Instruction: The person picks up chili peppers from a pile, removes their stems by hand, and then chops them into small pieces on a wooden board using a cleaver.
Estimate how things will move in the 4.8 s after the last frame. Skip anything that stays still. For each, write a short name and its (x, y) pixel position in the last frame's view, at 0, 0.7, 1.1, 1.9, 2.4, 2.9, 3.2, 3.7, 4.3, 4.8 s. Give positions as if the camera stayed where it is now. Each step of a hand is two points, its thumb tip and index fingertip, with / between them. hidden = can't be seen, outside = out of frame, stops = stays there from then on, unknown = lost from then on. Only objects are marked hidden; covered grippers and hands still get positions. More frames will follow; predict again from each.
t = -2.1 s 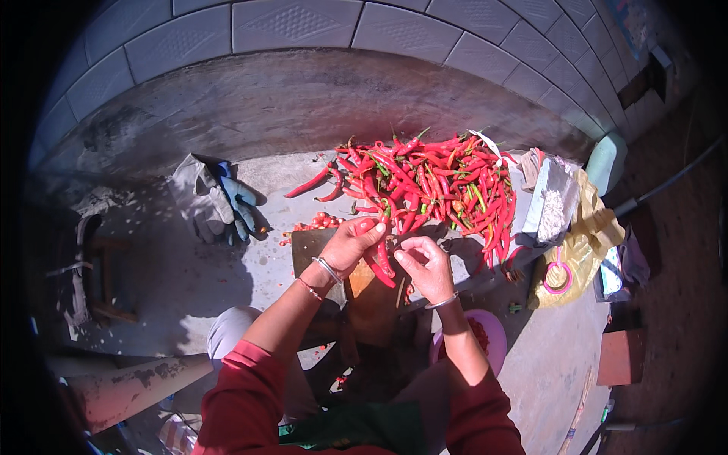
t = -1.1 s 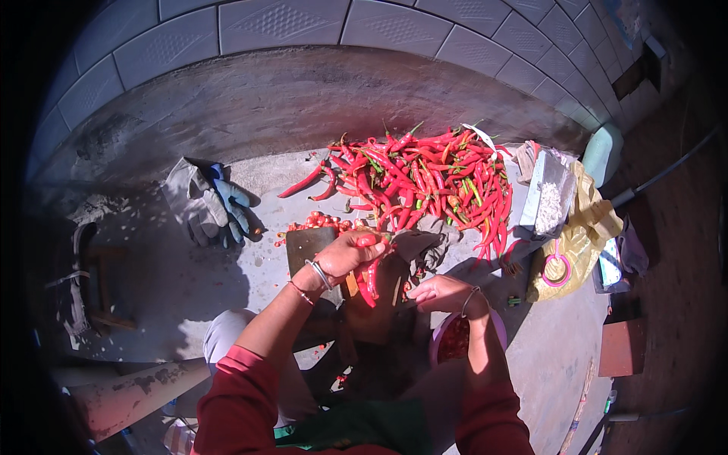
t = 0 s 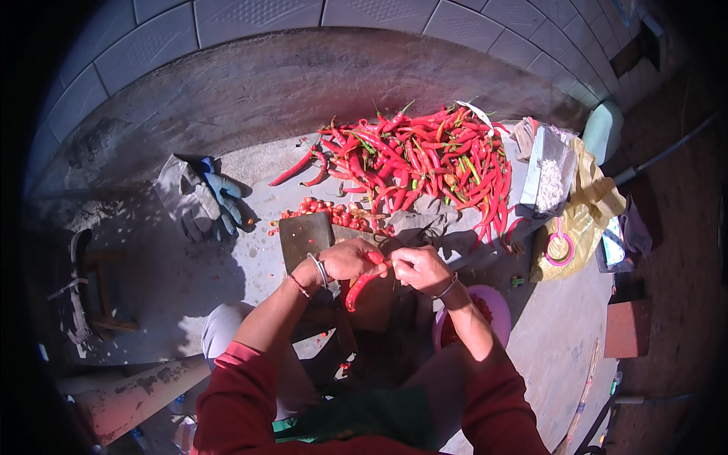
bunch of red chili peppers: (363, 278) (351, 252) (343, 254) (343, 246) (354, 241) (338, 236) (349, 243) (355, 253) (340, 231) (357, 248)
gray wiping rag: (427, 217) (427, 217) (427, 217) (427, 217) (427, 217) (425, 220) (404, 204) (379, 222) (451, 207) (453, 228)
thick red chili pepper: hidden hidden hidden (429, 184) (387, 209) (380, 218) (382, 218) (382, 213) (383, 205) (377, 228)
left hand: (386, 271)/(382, 274) (373, 239)/(377, 238) (366, 228)/(363, 224) (363, 213)/(359, 215) (334, 189)/(345, 192) (353, 207)/(344, 206) (366, 215)/(360, 210) (364, 222)/(356, 217) (342, 191)/(334, 193) (365, 208)/(366, 203)
right hand: (397, 264)/(396, 266) (400, 308)/(388, 307) (414, 209)/(414, 204) (443, 198)/(447, 199) (419, 229)/(416, 214) (426, 221)/(427, 217) (416, 219)/(418, 211) (386, 235)/(385, 229) (449, 212)/(452, 192) (379, 236)/(382, 224)

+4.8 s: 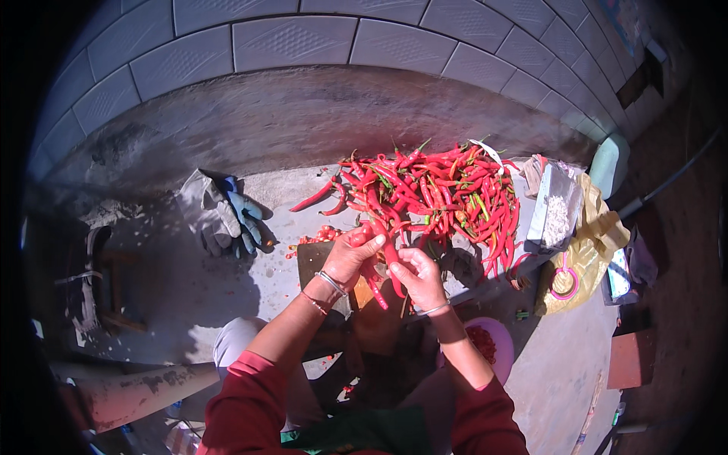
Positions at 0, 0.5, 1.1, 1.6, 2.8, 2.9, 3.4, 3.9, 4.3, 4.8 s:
bunch of red chili peppers: (371, 276) (372, 296) (372, 303) (364, 284) (360, 279) (360, 282) (360, 277) (359, 281) (363, 279) (379, 291)
gray wiping rag: (460, 264) (460, 264) (460, 264) (460, 264) (460, 264) (460, 264) (460, 264) (447, 283) (455, 259) (401, 263)
thick red chili pepper: (390, 259) (376, 300) (372, 305) (365, 296) (363, 285) (362, 286) (360, 283) (360, 289) (365, 286) (382, 299)
long curved red chili pepper: hidden hidden hidden hidden (419, 228) (412, 228) (409, 261) (409, 265) (390, 243) hidden
left hand: (381, 240)/(381, 235) (405, 281)/(397, 282) (404, 277)/(404, 281) (382, 256)/(385, 254) (365, 237)/(371, 240) (365, 239)/(371, 242) (363, 230)/(367, 234) (372, 242)/(368, 240) (372, 244)/(370, 241) (388, 256)/(390, 253)
right hand: (391, 267)/(394, 256) (409, 259)/(407, 264) (410, 263)/(418, 265) (416, 290)/(413, 284) (458, 244)/(454, 237) (452, 248)/(448, 241) (460, 264)/(454, 257) (457, 261)/(462, 251) (460, 247)/(458, 246) (399, 268)/(392, 249)

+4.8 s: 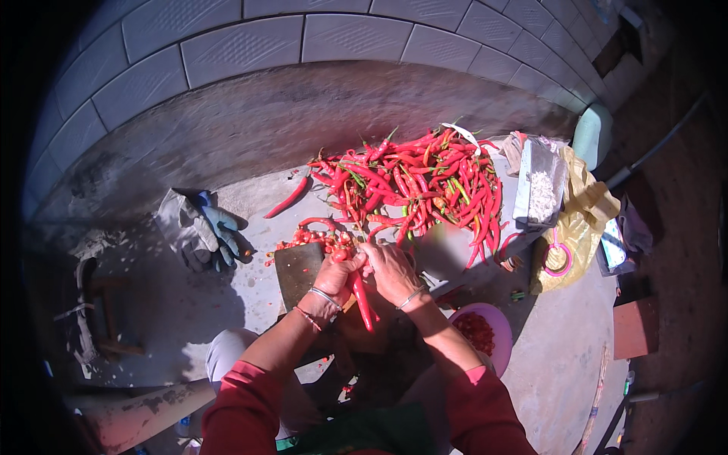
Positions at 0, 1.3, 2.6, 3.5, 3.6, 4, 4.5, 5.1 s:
bunch of red chili peppers: (358, 290) (348, 280) (340, 291) (335, 280) (333, 282) (335, 282) (341, 286) (354, 292)
gray wiping rag: (369, 262) (436, 253) (436, 253) (436, 253) (436, 253) (442, 252) (445, 240) (366, 260)
thick red chili pepper: (362, 298) (350, 289) (334, 305) hidden hidden hidden hidden hidden
long curved red chili pepper: hidden (363, 254) (347, 295) hidden hidden hidden hidden hidden
slender red chili pepper: hidden hidden hidden (380, 239) (370, 251) (381, 268) (378, 250) (377, 251)
left hand: (363, 253)/(365, 250) (352, 238)/(355, 236) (362, 253)/(360, 252) (355, 237)/(350, 238) (351, 236)/(345, 240) (348, 243)/(344, 236) (345, 241)/(341, 239) (361, 262)/(359, 248)
right hand: (377, 264)/(367, 245) (362, 269)/(367, 252) (414, 300)/(414, 290) (395, 245)/(393, 237) (386, 253)/(384, 247) (450, 249)/(463, 231) (465, 226)/(466, 228) (376, 266)/(370, 250)

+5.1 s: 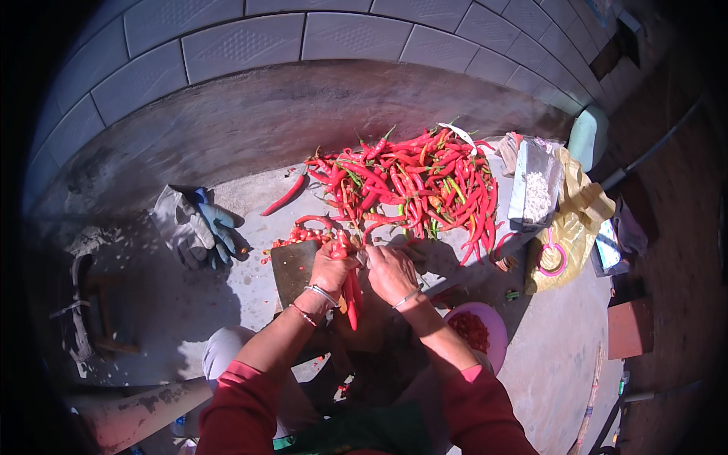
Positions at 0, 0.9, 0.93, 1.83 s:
bunch of red chili peppers: (351, 290) (337, 279) (337, 279) (348, 294)
gray wiping rag: (365, 257) (448, 243) stops
slender red chili pepper: (375, 249) (373, 251) (366, 249) (356, 295)
left hand: (359, 259)/(357, 245) (342, 237)/(339, 230) (344, 237)/(340, 231) (372, 269)/(369, 263)
right hand: (374, 264)/(368, 248) (393, 246)/(398, 222) (386, 250)/(389, 228) (375, 251)/(376, 251)

